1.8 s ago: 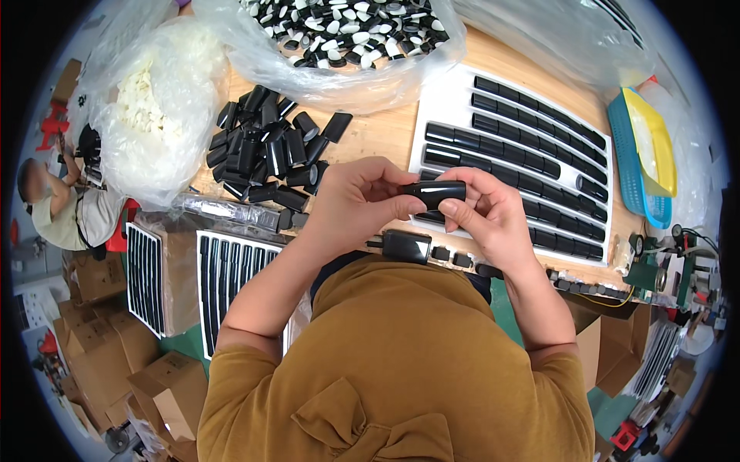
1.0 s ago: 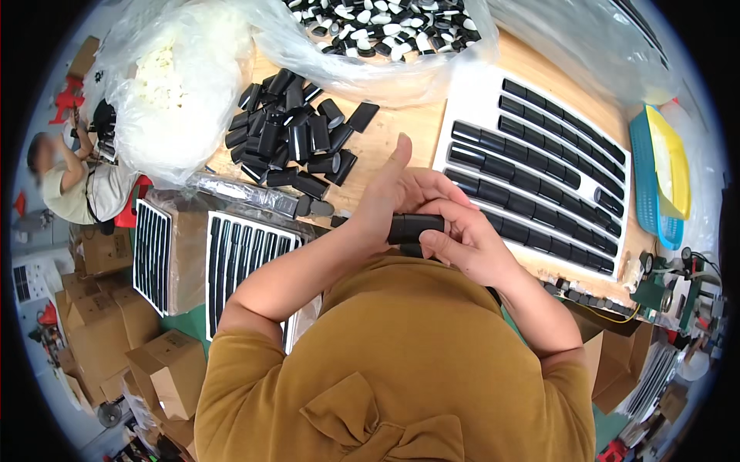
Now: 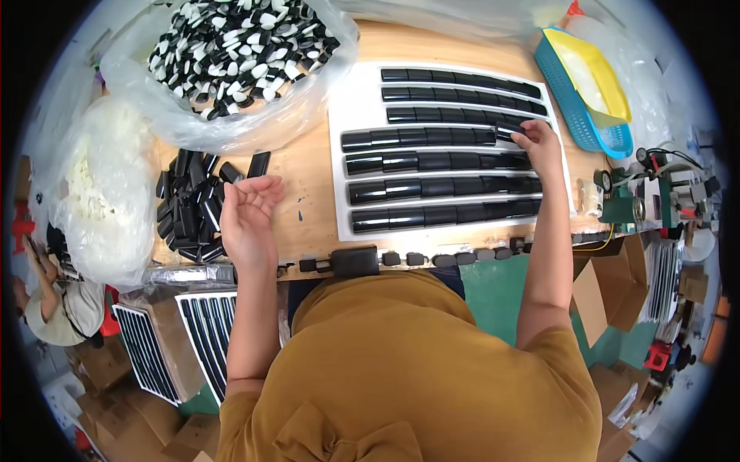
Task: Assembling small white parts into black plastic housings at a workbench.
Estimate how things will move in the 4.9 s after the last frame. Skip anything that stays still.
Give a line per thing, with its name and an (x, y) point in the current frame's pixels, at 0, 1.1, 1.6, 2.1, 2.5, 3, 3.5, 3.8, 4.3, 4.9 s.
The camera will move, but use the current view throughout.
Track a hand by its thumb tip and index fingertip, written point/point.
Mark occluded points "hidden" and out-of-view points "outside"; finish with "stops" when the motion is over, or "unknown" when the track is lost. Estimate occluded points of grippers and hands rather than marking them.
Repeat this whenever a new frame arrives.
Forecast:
glossy black plastic housing: (484, 136) (482, 133) (467, 138) (361, 192) (368, 197) (362, 204) (353, 211) (322, 245) (328, 246) (507, 133)
white-tipped black insert: hidden hidden (280, 108) (339, 208) (345, 201) (342, 207) hidden hidden hidden hidden
left hand: (223, 188)/(263, 181) (256, 113)/(254, 109) (287, 104)/(289, 102) (349, 226)/(340, 188) (350, 215)/(341, 182) (344, 219)/(342, 196) (337, 224)/(337, 202) (275, 166)/(346, 173) (281, 170)/(349, 179) (241, 100)/(236, 93)
right hand: (515, 134)/(522, 127) (485, 136)/(497, 125) (475, 144)/(476, 129) (379, 196)/(370, 171) (387, 203)/(378, 180) (382, 209)/(374, 186) (373, 213)/(365, 191) (348, 240)/(339, 228) (346, 247)/(334, 232) (510, 138)/(523, 136)

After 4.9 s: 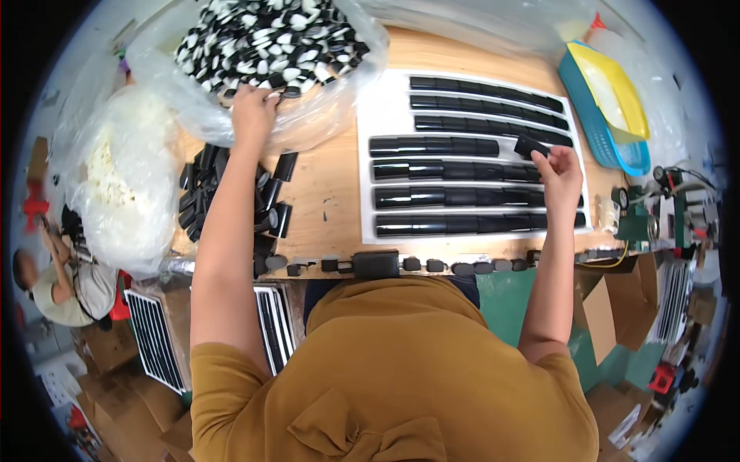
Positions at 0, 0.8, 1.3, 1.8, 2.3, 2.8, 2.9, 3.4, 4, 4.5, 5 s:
glossy black plastic housing: (532, 148) (519, 140) (529, 152) (521, 151) (510, 150) stops
glossy black plastic housing: (384, 147) (384, 147) (384, 147) (384, 147) (382, 149) (398, 143) (394, 140) (403, 193) (394, 206) (385, 218) (378, 227)
white-tipped black insert: hidden (298, 172) (301, 184) (312, 185) (314, 195) (323, 195) (327, 195) (341, 187) (354, 199) (361, 222) hidden
left hand: (273, 97)/(268, 90) (297, 169)/(302, 160) (300, 184)/(304, 174) (310, 185)/(311, 175) (309, 193)/(316, 186) (324, 202)/(326, 184) (331, 205)/(332, 183) (339, 201)/(336, 180) (342, 212)/(338, 190) (362, 232)/(359, 209) (341, 206)/(351, 200)
right hand: (534, 153)/(546, 152) (524, 139)/(532, 139) (520, 146)/(530, 148) (497, 149)/(497, 138) (396, 148)/(377, 142) (409, 151)/(395, 138) (408, 152)/(403, 137) (399, 178)/(395, 164) (390, 219)/(381, 194) (385, 229)/(381, 214) (378, 239)/(375, 229)

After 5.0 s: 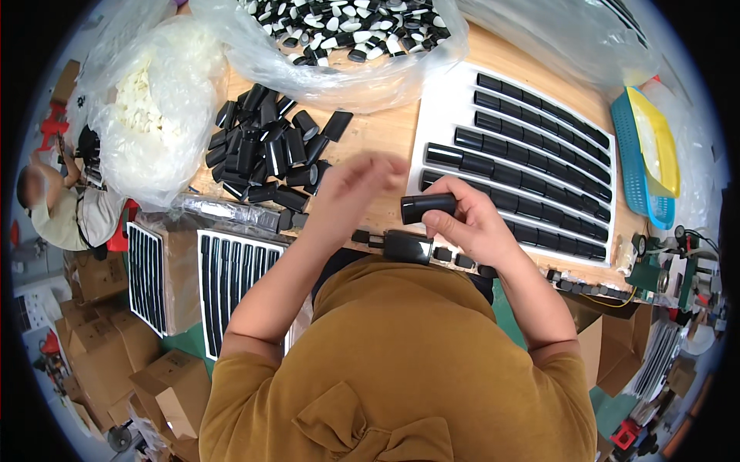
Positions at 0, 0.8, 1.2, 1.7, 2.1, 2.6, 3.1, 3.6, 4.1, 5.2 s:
glossy black plastic housing: (428, 208) (427, 212) (534, 160) (446, 130) stops
glossy black plastic housing: (468, 137) (468, 137) (469, 137) (383, 133) (415, 144) (496, 154) (471, 170) (451, 196) (420, 232) (591, 205)
white-tipped black insert: hidden hidden hidden hidden hidden hidden (426, 152) (426, 191) hidden hidden
left hand: (395, 177)/(404, 174) (427, 144)/(442, 154) (467, 136)/(446, 136) (373, 130)/(367, 123) (399, 145)/(399, 130) (365, 51)/(347, 53) (415, 157)/(421, 134) (426, 204)/(429, 181) (392, 132)/(441, 147) (496, 128)/(480, 126)
right hand: (424, 220)/(423, 209) (422, 223)/(429, 208) (530, 166)/(532, 155) (452, 138)/(464, 125) (451, 142)/(452, 122) (499, 160)/(495, 146) (471, 178)/(469, 164) (456, 204)/(455, 187) (429, 237)/(424, 223) (591, 209)/(591, 205)

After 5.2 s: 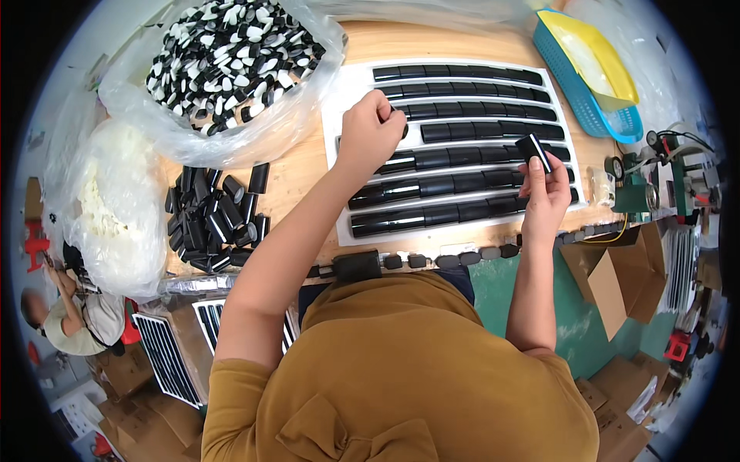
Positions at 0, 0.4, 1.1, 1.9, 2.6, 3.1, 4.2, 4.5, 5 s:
glossy black plastic housing: (533, 154) (531, 155) (476, 124) (373, 175) (327, 170) (381, 137) hidden hidden (382, 142)
glossy black plastic housing: (435, 133) (429, 133) (277, 174) (284, 203) (289, 224) (284, 220) (288, 218) (278, 210) (321, 214)
glossy black plastic housing: (461, 131) (461, 131) (311, 170) (328, 240) (299, 248) stops
glossy black plastic housing: hidden hidden (460, 131) (335, 196) (315, 222) stops
white-tipped black insert: hidden hidden hidden hidden hidden hidden hidden (282, 92) (312, 214)
left hand: (401, 118)/(384, 124) (432, 137)/(411, 136) (301, 168)/(294, 165) (311, 212)/(325, 203) (299, 220)/(294, 214) (285, 228)/(283, 204) (279, 234)/(266, 209) (261, 230)/(250, 212) (293, 238)/(286, 214)
right hand: (534, 158)/(535, 153) (530, 159)/(532, 153) (464, 129)/(483, 120) (353, 186)/(360, 177) (328, 180)/(329, 165) (409, 144)/(384, 130) (295, 84)/(301, 77) (287, 107)/(290, 89) (327, 224)/(301, 199)

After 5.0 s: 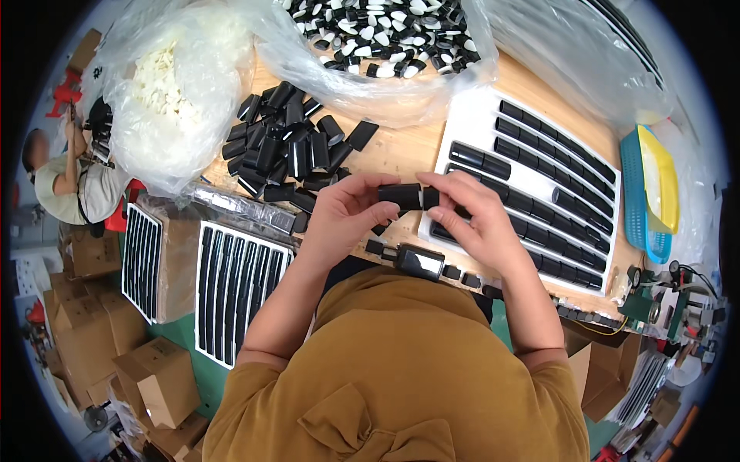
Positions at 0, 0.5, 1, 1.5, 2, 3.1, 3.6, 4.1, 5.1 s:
glossy black plastic housing: (399, 198) (413, 214) (450, 256) (447, 230) (430, 209) (446, 211) (427, 219) (424, 249) (546, 187)
white-tipped black insert: (429, 198) (440, 215) hidden hidden hidden hidden hidden hidden hidden
left hand: (395, 209)/(397, 183) (402, 222)/(407, 199) (434, 266)/(445, 243) (433, 240)/(440, 219) (422, 215)/(422, 198) (427, 226)/(430, 197) (386, 147)/(418, 159) (393, 152)/(454, 178) (348, 138)/(355, 137)
right hand: (437, 213)/(427, 178) (439, 235)/(429, 186) (497, 173)/(442, 181) (492, 156)/(450, 169) (434, 215)/(431, 188) (456, 221)/(453, 198) (442, 221)/(432, 211) (428, 255)/(419, 242) (452, 197)/(452, 184)

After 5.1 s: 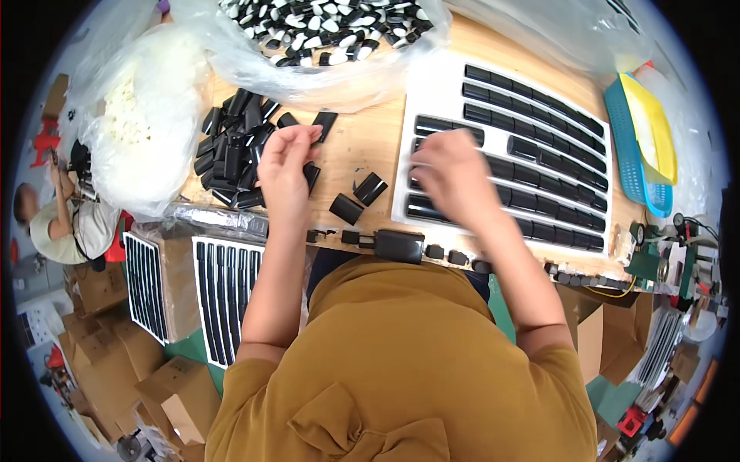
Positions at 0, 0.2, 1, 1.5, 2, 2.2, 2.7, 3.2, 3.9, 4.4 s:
glossy black plastic housing: (370, 188) (366, 192) (473, 153) (436, 174) (420, 190) (418, 195) (384, 238) (396, 239) (395, 116) (431, 114)
white-tipped black insert: hidden hidden (326, 53) (398, 172) (394, 188) (395, 192) hidden hidden hidden hidden
left hand: (302, 132)/(310, 130) (311, 116)/(314, 112) (335, 61)/(317, 52) (389, 185)/(392, 159) (395, 201)/(398, 174) (396, 207)/(401, 177) (364, 139)/(416, 157) (327, 140)/(397, 135) (340, 181)/(340, 175) (345, 187)/(344, 180)
right hand: (424, 174)/(421, 160) (384, 196)/(363, 175) (482, 156)/(481, 140) (445, 181)/(442, 158) (432, 199)/(429, 172) (432, 203)/(428, 177) (400, 243)/(392, 228) (408, 247)/(396, 228) (406, 126)/(406, 106) (443, 124)/(437, 104)

